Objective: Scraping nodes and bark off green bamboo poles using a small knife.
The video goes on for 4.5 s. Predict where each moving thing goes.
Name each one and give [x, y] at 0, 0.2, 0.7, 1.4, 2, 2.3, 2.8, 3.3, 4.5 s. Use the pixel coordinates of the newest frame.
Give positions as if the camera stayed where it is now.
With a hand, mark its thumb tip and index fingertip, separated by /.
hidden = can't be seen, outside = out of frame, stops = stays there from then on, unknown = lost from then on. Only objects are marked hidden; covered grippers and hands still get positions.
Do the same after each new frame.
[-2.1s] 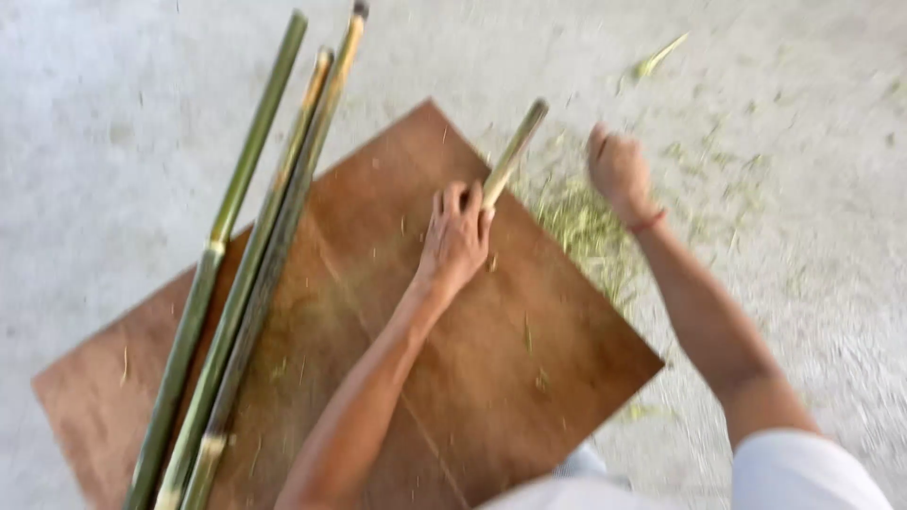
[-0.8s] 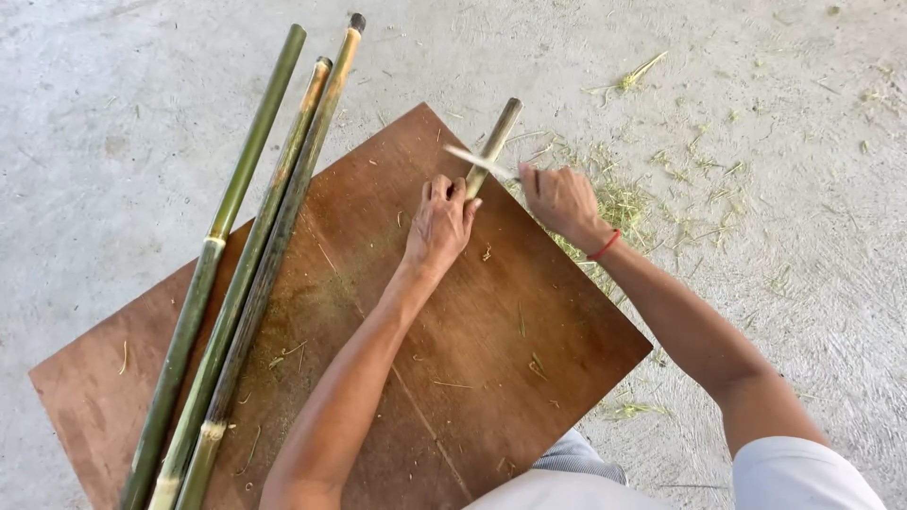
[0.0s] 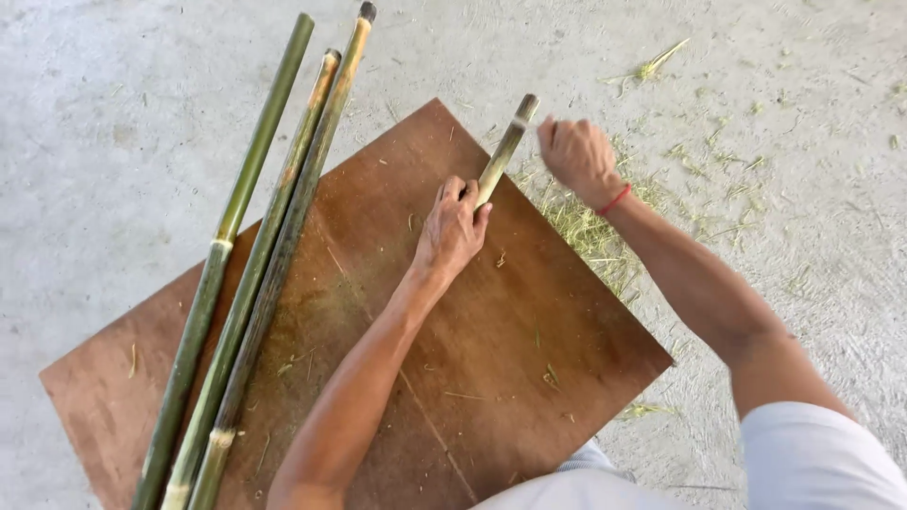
pale scraped bamboo pole: [495, 170] [495, 169] [499, 170] [508, 159] [502, 178] [503, 169] [508, 184] [498, 184] [512, 183]
small knife: [527, 125] [492, 152] [524, 135] [488, 176] [530, 134] [542, 111] [583, 146] [602, 153] [490, 203]
left hand: [486, 210]/[472, 191] [487, 209]/[475, 193] [488, 214]/[477, 191] [485, 220]/[476, 185] [487, 223]/[478, 189] [487, 226]/[478, 191] [493, 239]/[483, 199] [493, 226]/[475, 200] [492, 234]/[486, 206]
right hand: [529, 149]/[545, 171] [520, 151]/[536, 181] [547, 124]/[558, 141] [520, 167]/[539, 198] [537, 136]/[554, 155] [555, 125]/[565, 138] [588, 155]/[591, 193] [604, 156]/[606, 202] [543, 164]/[560, 182]

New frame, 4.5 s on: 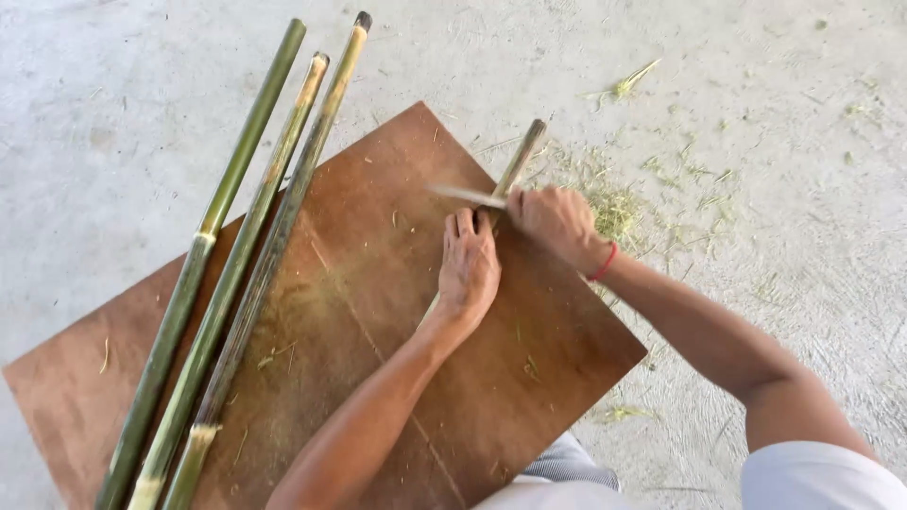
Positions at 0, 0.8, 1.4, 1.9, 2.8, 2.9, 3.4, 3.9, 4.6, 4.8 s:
pale scraped bamboo pole: [509, 178] [508, 164] [510, 190] [507, 187] [517, 218] [516, 219] [511, 227] [506, 227] [502, 234] [496, 240]
small knife: [485, 200] [494, 180] [490, 208] [579, 136] [590, 150] [578, 171] [509, 207] [510, 200] [505, 219] [513, 209]
left hand: [487, 229]/[483, 201] [490, 224]/[481, 195] [492, 232]/[478, 207] [498, 222]/[482, 201] [513, 247]/[492, 254] [514, 247]/[490, 255] [513, 247]/[488, 254] [513, 245]/[488, 254] [516, 256]/[490, 257] [513, 258]/[488, 266]
right hand: [539, 163]/[555, 182] [524, 176]/[542, 201] [520, 196]/[544, 230] [597, 133]/[597, 178] [606, 161]/[589, 202] [587, 175]/[584, 216] [535, 220]/[558, 240] [535, 222]/[553, 242] [536, 229]/[556, 253] [537, 220]/[560, 245]

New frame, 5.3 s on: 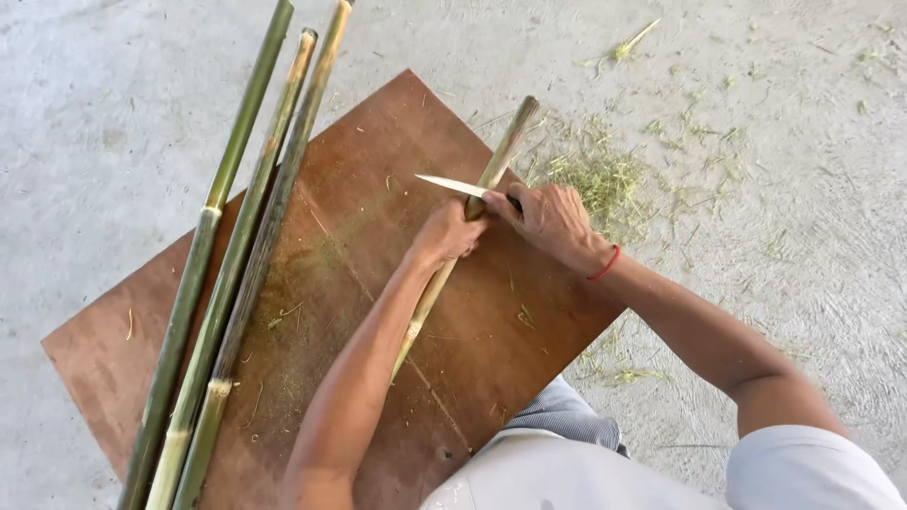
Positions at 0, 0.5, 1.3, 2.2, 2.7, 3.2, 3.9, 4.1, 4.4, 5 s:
pale scraped bamboo pole: [442, 275] [440, 278] [437, 276] [435, 291] [430, 310] [475, 196] [479, 188] [487, 183] stops
small knife: [469, 188] [539, 125] [466, 187] [471, 200] [501, 158] [480, 183] [521, 132] [520, 134] [515, 146] [536, 137]
left hand: [491, 221]/[481, 232] [493, 216]/[476, 226] [487, 212]/[482, 213] [495, 227]/[492, 234] [492, 243]/[478, 255] [479, 218]/[459, 229] [484, 209]/[460, 225] [487, 210]/[462, 220] [486, 209]/[470, 201] [493, 204]/[481, 174]
right hand: [488, 200]/[514, 211] [543, 152]/[563, 171] [491, 189]/[519, 206] [498, 201]/[515, 209] [517, 165]/[551, 195] [497, 195]/[531, 211] [526, 147]/[547, 165] [535, 139]/[553, 176] [546, 143]/[554, 180] [548, 132]/[556, 168]

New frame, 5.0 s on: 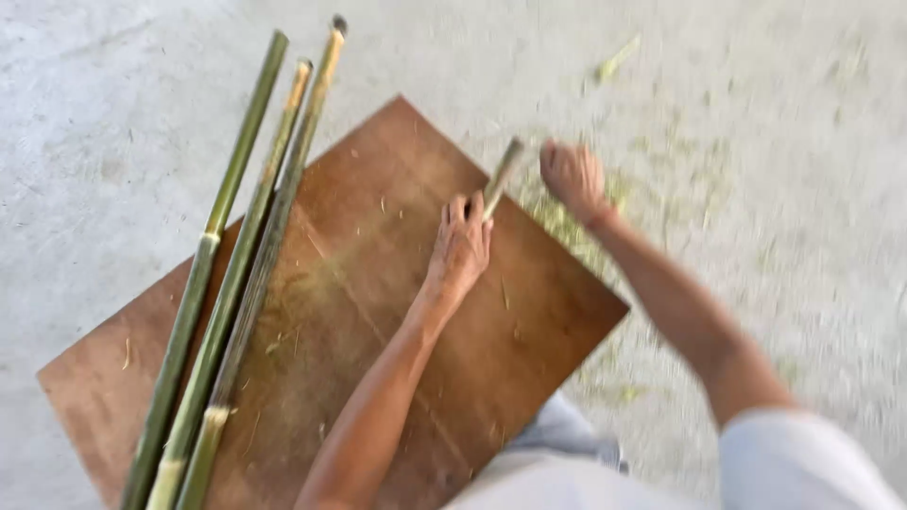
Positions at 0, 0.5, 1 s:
pale scraped bamboo pole: [495, 191] [498, 184] [425, 362]
small knife: [539, 144] [540, 117] [569, 142]
left hand: [496, 211]/[485, 183] [495, 211]/[481, 185] [414, 401]/[395, 369]
right hand: [550, 140]/[558, 175] [524, 131]/[530, 156] [544, 158]/[563, 176]

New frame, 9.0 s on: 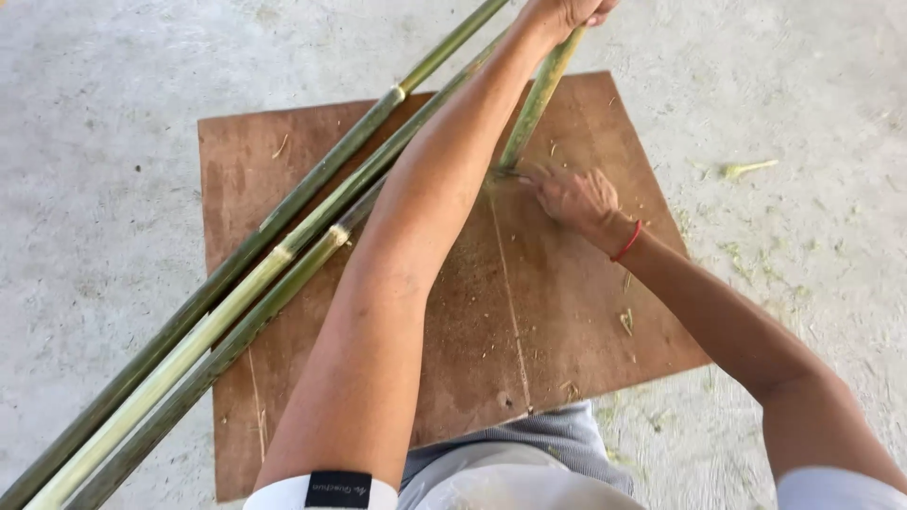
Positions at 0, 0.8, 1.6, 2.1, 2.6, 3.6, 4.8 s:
pale scraped bamboo pole: hidden [522, 80] [385, 365] [479, 304] [476, 305] [469, 301] [485, 264]
small knife: [516, 174] [600, 192] [654, 182] [673, 128] [670, 101] [551, 169] [585, 206]
right hand: [533, 171]/[532, 165] [606, 209]/[616, 213] [631, 184]/[609, 195] [645, 130]/[626, 141] [665, 126]/[642, 145] [574, 174]/[581, 189] [596, 220]/[606, 239]

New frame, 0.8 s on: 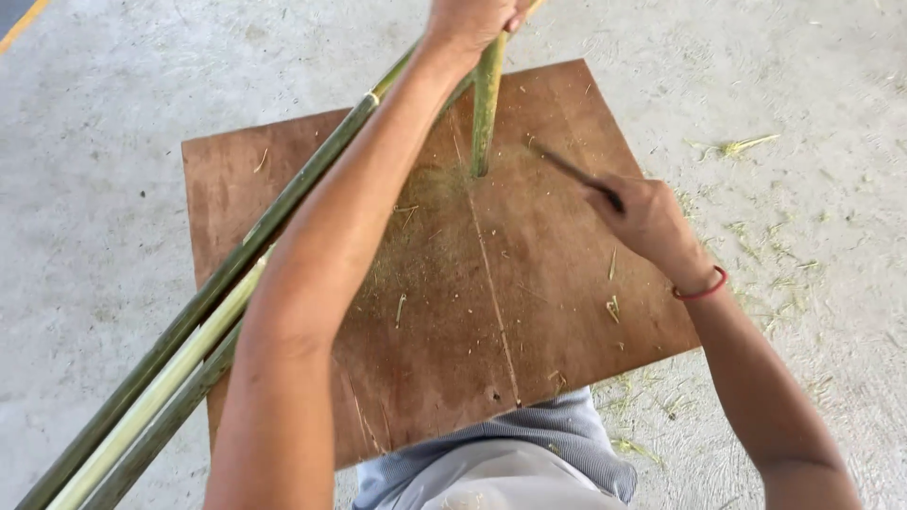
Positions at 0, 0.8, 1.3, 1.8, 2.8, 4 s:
pale scraped bamboo pole: [490, 71] [373, 359] [470, 296] [469, 297] [464, 295] [475, 256]
small knife: [578, 174] [628, 158] [645, 103] [642, 77] [535, 157] [570, 190]
left hand: outside/[520, 2] [405, 316]/[437, 306] [508, 328]/[520, 314] [553, 199]/[533, 213] [533, 193]/[525, 204] [563, 120]/[545, 158]
right hand: [585, 191]/[596, 193] [605, 163]/[586, 176] [617, 108]/[600, 121] [639, 102]/[619, 124] [557, 159]/[566, 174] [582, 203]/[595, 221]

